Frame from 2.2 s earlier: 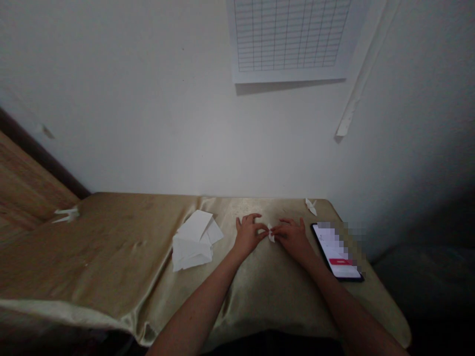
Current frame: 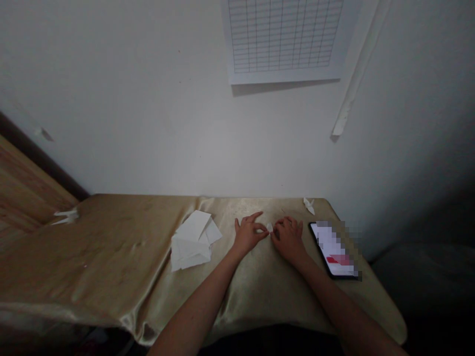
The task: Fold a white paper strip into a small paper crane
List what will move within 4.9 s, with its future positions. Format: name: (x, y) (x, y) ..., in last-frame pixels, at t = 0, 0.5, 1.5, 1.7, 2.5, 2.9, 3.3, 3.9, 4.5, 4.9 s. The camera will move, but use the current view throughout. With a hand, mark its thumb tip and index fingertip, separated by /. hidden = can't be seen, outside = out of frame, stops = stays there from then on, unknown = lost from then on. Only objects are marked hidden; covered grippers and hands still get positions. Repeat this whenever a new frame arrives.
left hand: (267, 233)/(268, 233) (267, 235)/(267, 232) (268, 235)/(268, 232) (269, 235)/(268, 230) (269, 235)/(267, 220) (268, 236)/(267, 222) (267, 231)/(268, 221) (266, 228)/(267, 218) (267, 229)/(265, 227) (268, 233)/(269, 230)

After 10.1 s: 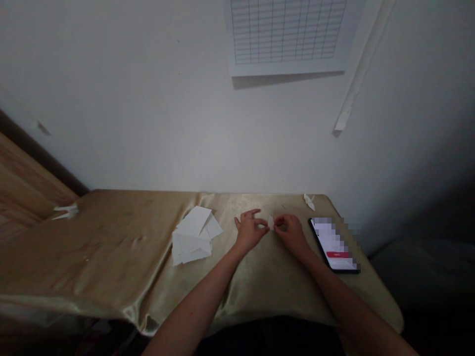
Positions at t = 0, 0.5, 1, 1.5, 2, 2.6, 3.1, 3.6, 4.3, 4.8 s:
left hand: (267, 229)/(268, 227) (268, 232)/(268, 230) (269, 231)/(272, 228) (269, 230)/(272, 227) (271, 229)/(272, 220) (269, 230)/(271, 218) (270, 230)/(271, 227) (270, 232)/(270, 218) stops

